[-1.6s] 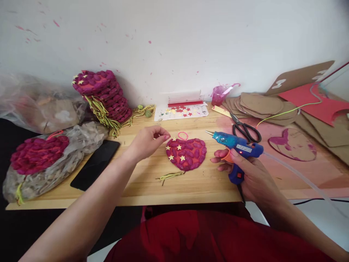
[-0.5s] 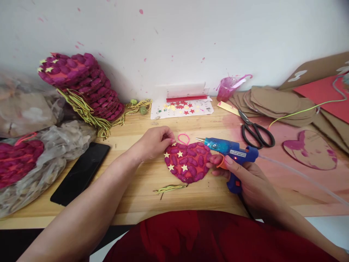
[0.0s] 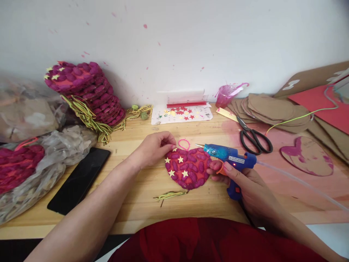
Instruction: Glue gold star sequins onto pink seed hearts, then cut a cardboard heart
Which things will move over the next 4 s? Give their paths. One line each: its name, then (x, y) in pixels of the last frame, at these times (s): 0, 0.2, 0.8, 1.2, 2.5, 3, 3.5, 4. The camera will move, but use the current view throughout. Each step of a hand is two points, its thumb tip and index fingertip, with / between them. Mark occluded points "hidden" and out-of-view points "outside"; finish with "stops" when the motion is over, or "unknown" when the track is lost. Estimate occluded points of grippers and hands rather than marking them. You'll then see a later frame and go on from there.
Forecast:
blue hot glue gun: (233, 159) (238, 159) (242, 146) (241, 145) (230, 153) (216, 154) (212, 154) (211, 154)
left hand: (175, 148)/(175, 148) (178, 149)/(180, 151) (178, 124)/(179, 126) (185, 120)/(184, 122) (173, 152)/(177, 150) (175, 174)/(182, 167) stops
right hand: (223, 164)/(215, 167) (226, 162)/(217, 164) (232, 147)/(223, 154) (231, 146)/(223, 155) (220, 158)/(219, 171) (207, 162)/(212, 175) (204, 163)/(214, 176) (202, 162)/(196, 161)

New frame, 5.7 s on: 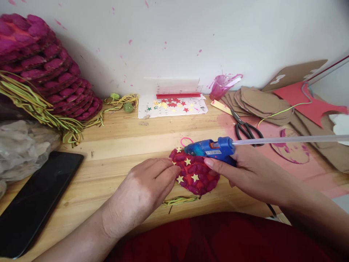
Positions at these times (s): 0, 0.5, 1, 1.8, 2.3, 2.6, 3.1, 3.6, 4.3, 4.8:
blue hot glue gun: (214, 149) (230, 140) (239, 138) (237, 139) stops
left hand: (175, 178)/(182, 171) (170, 170)/(179, 164) (172, 159)/(180, 150) (176, 158)/(179, 148) (179, 157)/(180, 149) (173, 151)/(180, 147) (173, 149)/(177, 144) (175, 149)/(178, 146) (175, 149)/(178, 146) (165, 154)/(179, 152)
right hand: (208, 161)/(209, 169) (220, 146)/(218, 161) (229, 141)/(222, 154) (229, 143)/(222, 158) (229, 143)/(222, 158) (230, 142)/(223, 157) stops

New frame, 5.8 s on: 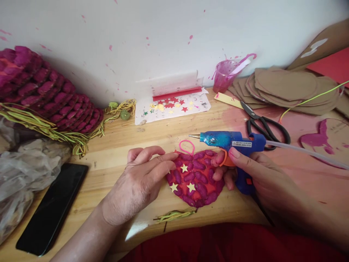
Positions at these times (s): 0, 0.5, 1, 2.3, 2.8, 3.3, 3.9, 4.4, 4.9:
right hand: (228, 150)/(222, 165) (228, 151)/(221, 167) (228, 151)/(222, 166) (229, 150)/(222, 167) (228, 151)/(221, 165) (227, 154)/(219, 167) (224, 154)/(217, 170) (226, 154)/(219, 169) (224, 156)/(216, 172)

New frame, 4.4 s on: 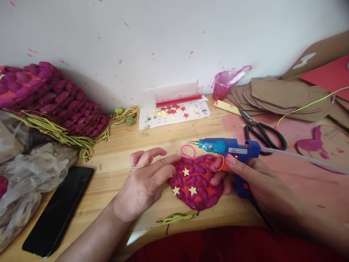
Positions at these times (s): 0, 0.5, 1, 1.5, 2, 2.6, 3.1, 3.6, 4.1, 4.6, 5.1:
blue hot glue gun: (236, 149) (236, 151) (236, 151) (236, 152) (238, 153) (235, 152) (234, 152) (234, 152) (235, 152) (248, 148) (253, 149)
left hand: (168, 170)/(176, 173) (168, 171)/(177, 174) (164, 166)/(173, 167) (165, 167)/(177, 166) (162, 163)/(172, 164) (166, 167)/(177, 169) (165, 163)/(173, 166) (166, 165)/(174, 168) (167, 165)/(177, 168) (157, 152)/(161, 150) (189, 224)/(189, 228)
right hand: (225, 158)/(219, 172) (224, 160)/(216, 175) (224, 158)/(217, 176) (224, 158)/(219, 175) (229, 157)/(223, 176) (223, 158)/(220, 177) (223, 158)/(219, 176) (224, 159)/(219, 176) (225, 159)/(220, 175) (235, 151)/(230, 164) (240, 153)/(230, 162)

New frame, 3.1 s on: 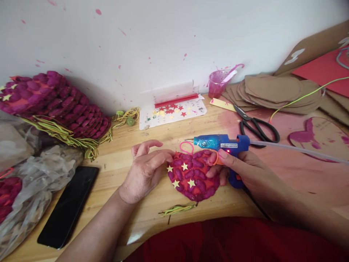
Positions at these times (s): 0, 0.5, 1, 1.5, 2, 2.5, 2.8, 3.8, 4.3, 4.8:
blue hot glue gun: (227, 145) (227, 145) (227, 145) (238, 140) (243, 141) (243, 143) (242, 145) hidden hidden (237, 142)
pink seed heart with gold stars and tassel: (194, 175) (194, 175) (194, 175) (194, 175) (194, 175) (191, 190) (183, 190) (65, 144) outside (17, 83)
left hand: (165, 159)/(172, 162) (165, 161)/(173, 163) (167, 162)/(176, 163) (157, 149)/(160, 147) (188, 214)/(189, 217) (172, 228)/(163, 216) (166, 234)/(161, 198) (25, 197)/(57, 171) outside outside
right hand: (216, 151)/(214, 168) (217, 152)/(215, 168) (218, 151)/(215, 167) (227, 144)/(224, 156) (231, 145)/(224, 155) (229, 148)/(223, 151) (228, 152)/(222, 150) unknown

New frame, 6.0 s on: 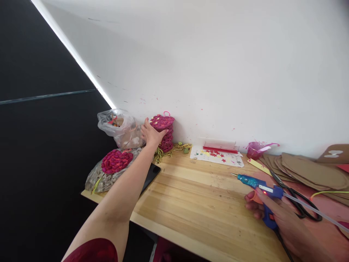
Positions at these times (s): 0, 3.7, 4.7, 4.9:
pink seed heart with gold stars and tassel: (162, 121) (162, 121) (182, 145) (185, 149)
left hand: (167, 130)/(146, 119) (148, 139)/(148, 138) unknown
right hand: (255, 188)/(258, 196) (255, 188)/(255, 195) (251, 187)/(250, 196) (251, 186)/(250, 196)

